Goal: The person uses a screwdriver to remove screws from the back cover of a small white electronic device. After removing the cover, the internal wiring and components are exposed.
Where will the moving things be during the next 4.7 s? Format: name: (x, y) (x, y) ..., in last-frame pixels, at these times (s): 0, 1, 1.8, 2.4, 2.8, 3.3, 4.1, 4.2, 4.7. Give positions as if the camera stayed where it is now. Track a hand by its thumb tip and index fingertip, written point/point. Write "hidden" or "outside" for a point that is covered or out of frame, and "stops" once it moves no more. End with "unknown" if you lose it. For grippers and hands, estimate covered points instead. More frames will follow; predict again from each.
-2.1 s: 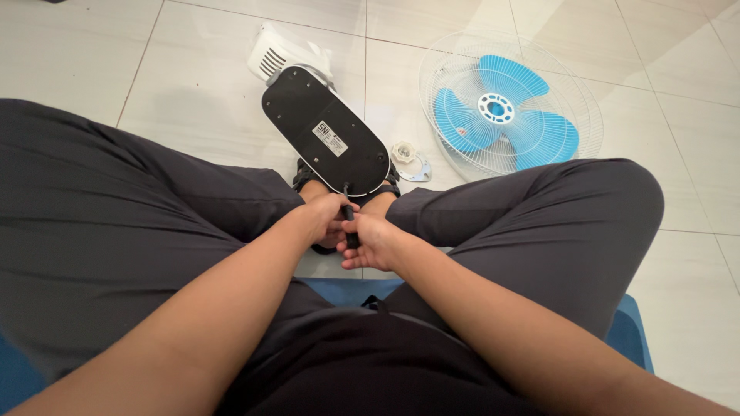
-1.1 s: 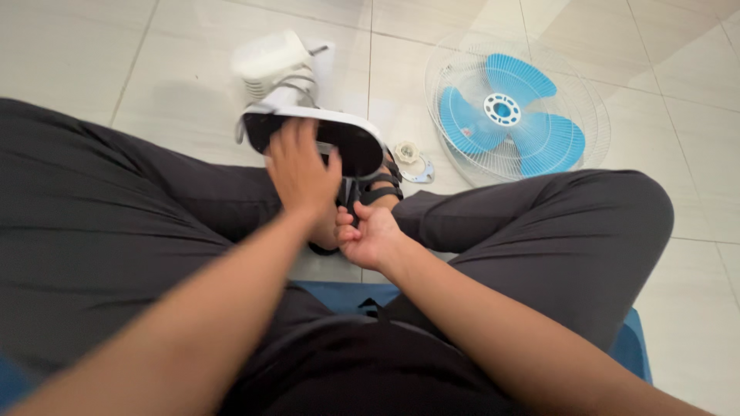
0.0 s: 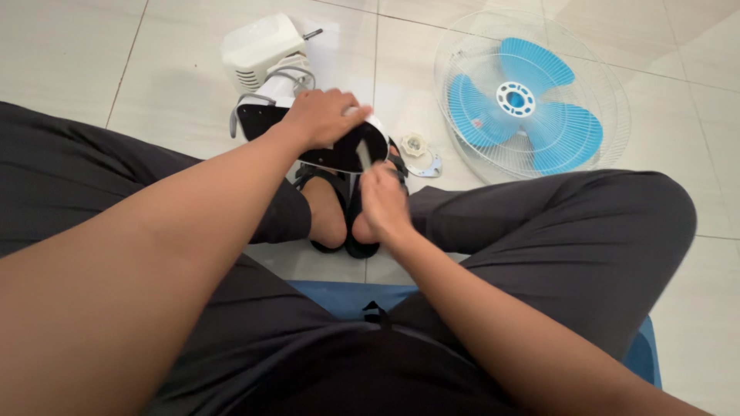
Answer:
white fan body with black base plate: (298, 110) (304, 116) (335, 105) (361, 109) (357, 106) (363, 102) (362, 103) (363, 103) (368, 102)
black-handled screwdriver: (370, 173) (392, 112) (404, 170) (404, 178) (404, 194) (366, 185) (357, 177) stops
left hand: (365, 107)/(354, 105) (294, 83)/(285, 95) (357, 48)/(345, 62) (398, 56)/(382, 74) (380, 68)/(371, 49) (363, 106)/(372, 44) (341, 133)/(333, 41) (345, 134)/(331, 43) (350, 131)/(339, 41)
right hand: (369, 170)/(368, 175) (364, 134)/(392, 123) (379, 170)/(387, 158) (380, 178)/(393, 182) (398, 181)/(396, 178) (363, 187)/(359, 177) (356, 169)/(349, 174) (359, 165)/(349, 169) (355, 168)/(356, 174)

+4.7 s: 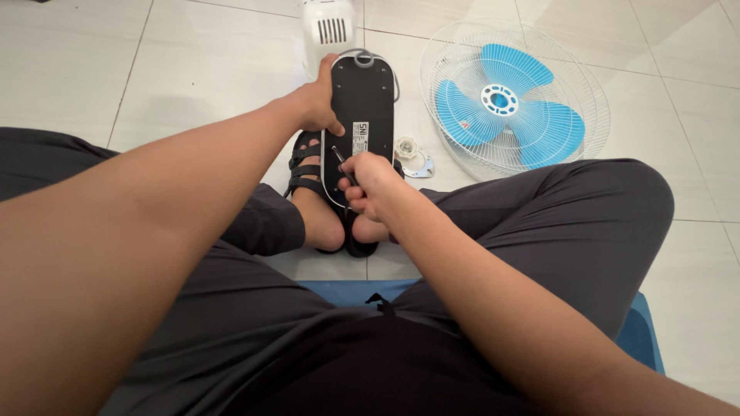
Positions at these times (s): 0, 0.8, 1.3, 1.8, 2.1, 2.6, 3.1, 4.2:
black-handled screwdriver: (349, 172) (351, 162) (349, 159) (355, 156) (356, 152) (352, 161) stops
left hand: (340, 133)/(328, 49) (343, 143)/(319, 109) (337, 143)/(330, 108) (332, 147)/(337, 103) (332, 146)/(332, 105) stops
right hand: (346, 167)/(347, 172) (343, 152)/(342, 164) (341, 148)/(340, 157) (359, 156)/(364, 157) (354, 143)/(351, 152) (347, 153)/(348, 162) (358, 168)/(366, 172) (354, 150)/(345, 160)

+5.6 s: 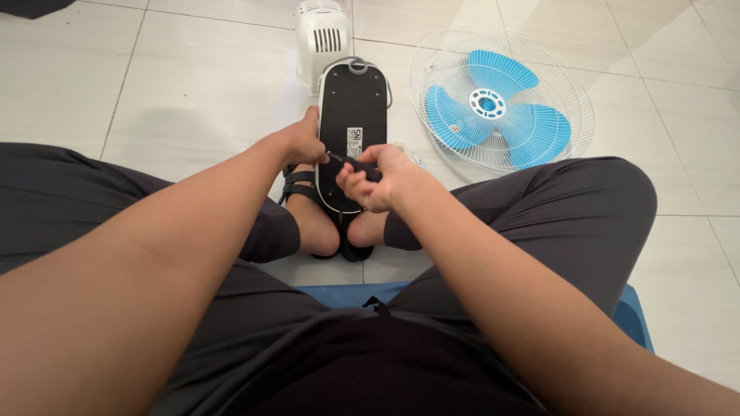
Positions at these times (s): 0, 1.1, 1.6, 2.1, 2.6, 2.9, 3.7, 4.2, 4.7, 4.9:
black-handled screwdriver: (354, 164) (350, 171) (351, 168) (349, 172) (351, 171) (352, 170) (355, 166) (349, 180) stops
right hand: (358, 158)/(351, 168) (348, 170)/(347, 177) (348, 160)/(340, 171) (344, 167)/(345, 179) (348, 177)/(356, 187) (350, 164)/(339, 177) (347, 154)/(337, 159) (343, 167)/(342, 193) (348, 179)/(354, 189) (348, 179)/(351, 188)

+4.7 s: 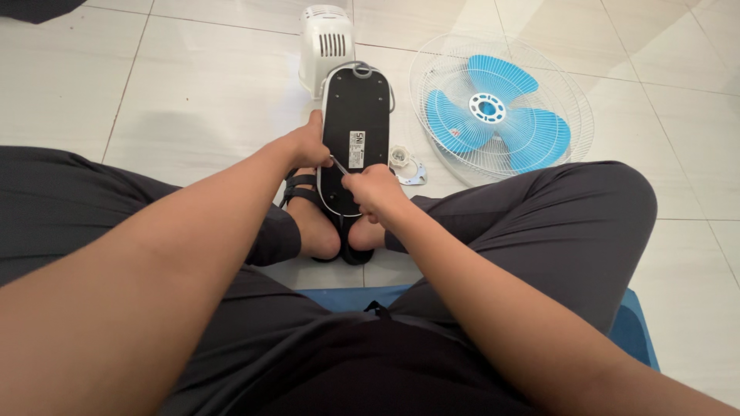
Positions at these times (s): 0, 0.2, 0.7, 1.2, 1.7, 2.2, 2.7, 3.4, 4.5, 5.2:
white fan body with black base plate: (353, 113) (350, 114) (354, 120) (369, 128) stops
black-handled screwdriver: (351, 179) (350, 180) (347, 176) (360, 172) (362, 169) (368, 171) (378, 160) (375, 157) (378, 146) (380, 151)
left hand: (328, 161)/(320, 120) (326, 163)/(314, 108) (324, 160)/(322, 115) (324, 157)/(329, 140) (330, 155)/(331, 135) (330, 156)/(330, 137) (330, 160)/(338, 145) (326, 162)/(345, 150) stops
right hand: (348, 182)/(355, 191) (349, 181)/(352, 191) (346, 177)/(349, 184) (362, 173)/(361, 178) (362, 174)/(366, 182) (363, 167)/(364, 178) (377, 164)/(382, 171) (379, 165)/(381, 157) (380, 153)/(388, 143) (392, 137)/(399, 142)

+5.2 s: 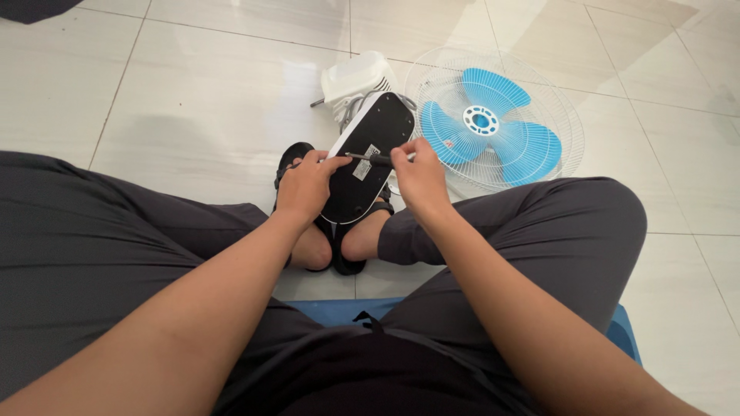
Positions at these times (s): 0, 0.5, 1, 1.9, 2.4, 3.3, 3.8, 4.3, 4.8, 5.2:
white fan body with black base plate: (368, 133) (366, 132) (366, 131) (369, 130) (371, 131) (371, 128) (370, 126) (378, 112) (363, 117) (362, 129)
black-handled screwdriver: (380, 161) (379, 158) (379, 163) (371, 174) (370, 180) (386, 162) (414, 192) (427, 182) (415, 176) (349, 221)
left hand: (328, 170)/(346, 161) (327, 170)/(335, 161) (329, 171)/(339, 148) (331, 169)/(340, 151) (332, 171)/(340, 152) (332, 169)/(340, 150) (331, 168)/(334, 141) (337, 156)/(341, 129) (320, 161)/(321, 139) (322, 167)/(322, 154)
right hand: (392, 147)/(399, 152) (392, 159)/(400, 154) (391, 162)/(397, 167) (368, 176)/(367, 169) (365, 171)/(355, 163) (384, 172)/(375, 149) (412, 172)/(406, 165) (419, 161)/(410, 155) (418, 159)/(412, 160) (348, 210)/(340, 214)

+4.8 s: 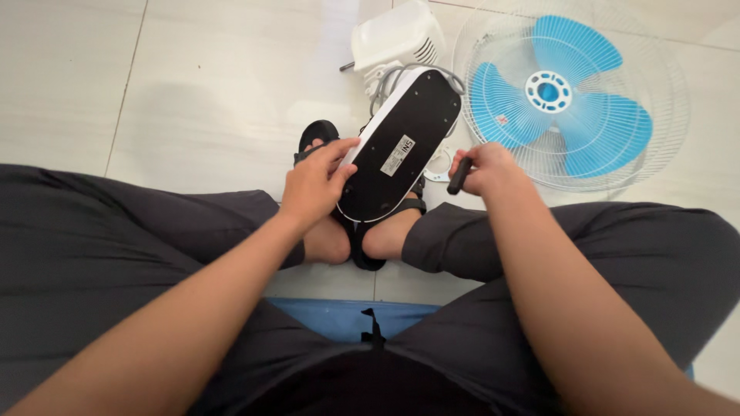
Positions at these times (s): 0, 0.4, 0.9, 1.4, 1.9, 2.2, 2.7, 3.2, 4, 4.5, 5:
white fan body with black base plate: (406, 116) (404, 130) (403, 137) (403, 131) (406, 128) (404, 128) (405, 129) (406, 130) (405, 128) (409, 136) (409, 129)
black-handled screwdriver: (460, 174) (381, 241) (376, 243) (377, 240) (374, 239) (375, 231) (380, 230) (380, 224) (379, 218) (376, 227) (383, 228)
left hand: (352, 169)/(354, 141) (353, 175)/(354, 157) (353, 180)/(350, 161) (347, 186)/(349, 153) (345, 191)/(347, 154) (344, 191)/(345, 154) (350, 191)/(346, 153) (351, 191)/(348, 150) (343, 197)/(345, 155) (349, 198)/(353, 152) (357, 206)/(344, 159)
right hand: (467, 154)/(459, 155) (381, 230)/(372, 233) (373, 235)/(363, 235) (372, 235)/(370, 240) (370, 238)/(373, 242) (380, 224)/(365, 239) (372, 218)/(374, 234) (376, 214)/(367, 230) (372, 210)/(373, 228) (370, 219)/(378, 237) (375, 232)/(382, 228)

